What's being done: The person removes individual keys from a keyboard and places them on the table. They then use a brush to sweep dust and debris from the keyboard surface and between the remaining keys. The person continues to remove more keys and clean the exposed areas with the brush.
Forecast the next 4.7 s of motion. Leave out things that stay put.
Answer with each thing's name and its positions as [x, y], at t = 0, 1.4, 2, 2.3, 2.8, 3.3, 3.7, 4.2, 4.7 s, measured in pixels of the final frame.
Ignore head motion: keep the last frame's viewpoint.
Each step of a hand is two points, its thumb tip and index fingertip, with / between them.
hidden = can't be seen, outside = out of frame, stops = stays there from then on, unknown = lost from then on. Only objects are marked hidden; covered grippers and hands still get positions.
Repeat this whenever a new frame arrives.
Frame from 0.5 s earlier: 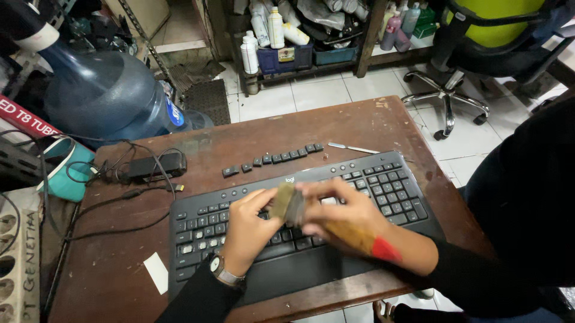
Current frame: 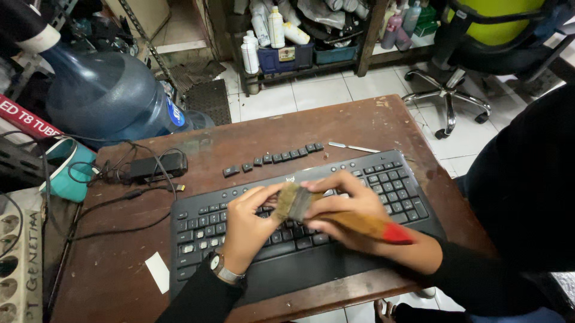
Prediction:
wooden paintbrush with red tip: [340, 216] [386, 136] stops
black keycap: hidden [303, 201] [294, 200] [298, 211] [298, 206] [299, 210] [299, 219] stops
left hand: [288, 204]/[286, 184] [298, 206]/[310, 201] [295, 217]/[293, 202] [295, 215]/[296, 207] [295, 212]/[293, 201] [296, 217]/[293, 202] [298, 227]/[297, 216] stops
right hand: [307, 223]/[307, 218] [295, 216]/[293, 194] [305, 211]/[300, 198] [302, 217]/[300, 209] [301, 213]/[297, 202] [301, 218]/[299, 207] [304, 223]/[305, 215] [302, 227]/[302, 220] [303, 226]/[305, 220]

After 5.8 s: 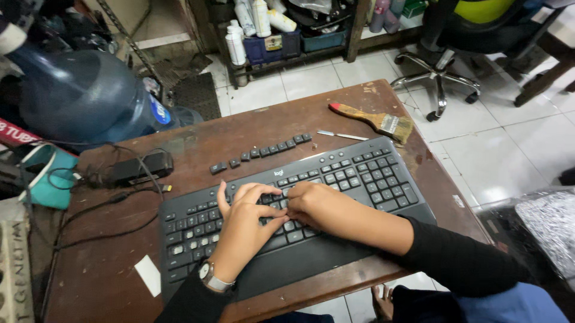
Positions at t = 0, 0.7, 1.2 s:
left hand: [289, 219]/[287, 220] [275, 200]/[278, 197] [277, 201]/[280, 197]
right hand: [288, 214]/[300, 216] [335, 129]/[338, 124] [315, 138]/[315, 125]

